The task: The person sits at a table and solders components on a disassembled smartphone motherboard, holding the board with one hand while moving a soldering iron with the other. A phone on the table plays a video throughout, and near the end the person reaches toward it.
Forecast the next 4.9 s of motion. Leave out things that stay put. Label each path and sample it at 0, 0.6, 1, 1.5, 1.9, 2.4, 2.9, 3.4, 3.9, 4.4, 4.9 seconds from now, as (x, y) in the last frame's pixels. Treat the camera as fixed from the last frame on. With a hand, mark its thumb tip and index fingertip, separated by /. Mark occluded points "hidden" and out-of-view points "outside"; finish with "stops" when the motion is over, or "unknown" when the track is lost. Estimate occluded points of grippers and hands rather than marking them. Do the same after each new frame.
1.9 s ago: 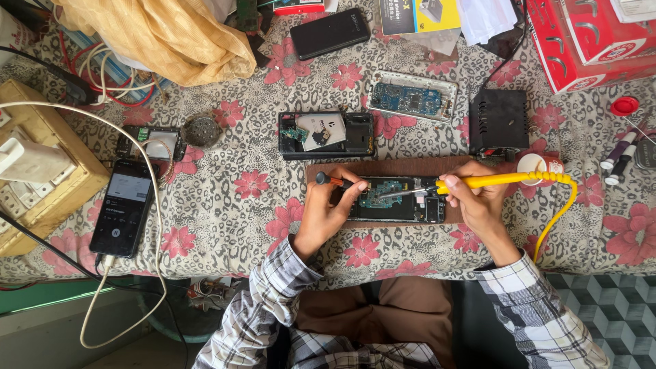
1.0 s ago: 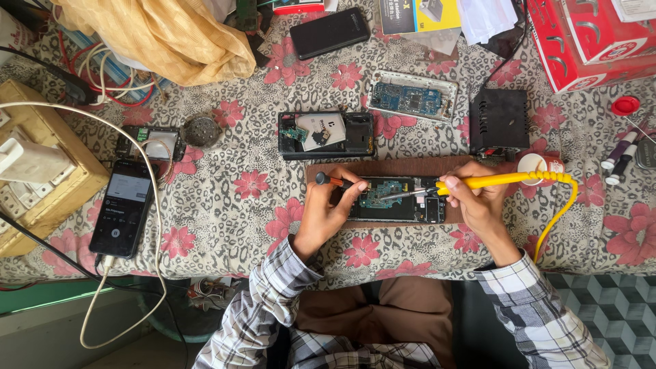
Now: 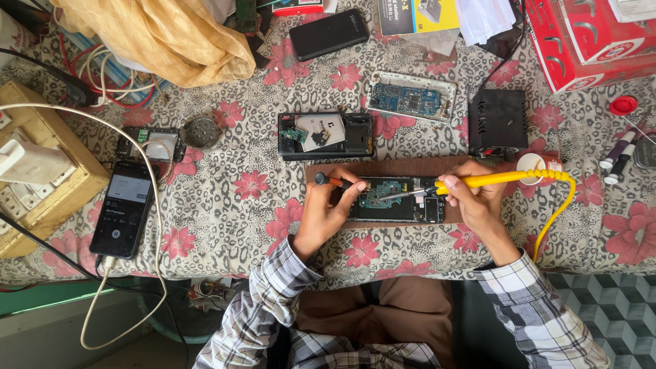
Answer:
right hand: (450, 178)/(448, 182) (452, 177)/(451, 182) (453, 175)/(452, 181) (456, 175)/(456, 181) (457, 175)/(460, 181) (461, 172)/(464, 180) (461, 173)/(464, 181) (458, 172)/(461, 181) (454, 173)/(456, 179) (454, 170)/(453, 173) (454, 169)/(453, 174)

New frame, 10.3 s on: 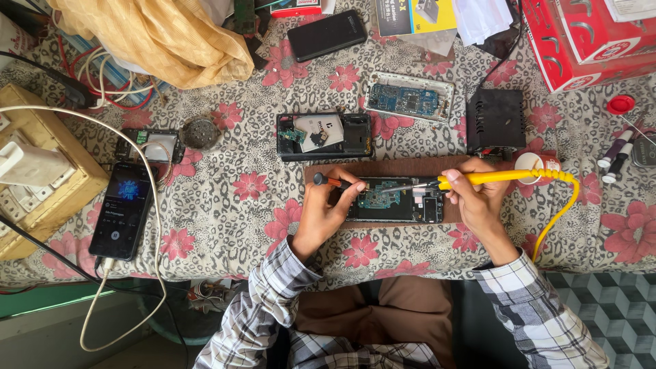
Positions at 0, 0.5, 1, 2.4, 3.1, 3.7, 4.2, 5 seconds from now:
orange and black precision screwdriver: (342, 183) (341, 184) (338, 182) (325, 174) (344, 183) (340, 181) (354, 187) (318, 178)
left hand: (361, 185)/(357, 185) (361, 184)/(356, 186) (352, 176)/(353, 182) (335, 164)/(337, 168) (357, 183)/(352, 177) (355, 183)/(348, 175) (364, 194)/(355, 180) (325, 163)/(319, 168)

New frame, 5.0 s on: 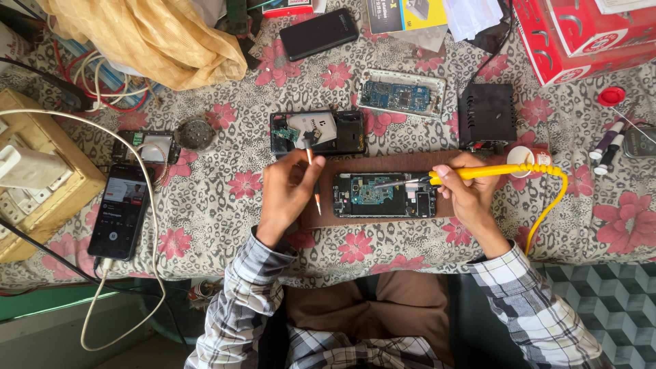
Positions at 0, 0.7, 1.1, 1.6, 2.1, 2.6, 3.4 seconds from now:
orange and black precision screwdriver: (314, 176) (327, 189) stops
left hand: (320, 161)/(314, 167) (299, 173)/(285, 166) (152, 215)/(130, 208) (171, 216)/(139, 200) (173, 218)/(144, 205) (178, 217)/(140, 199) (311, 192)/(301, 183)

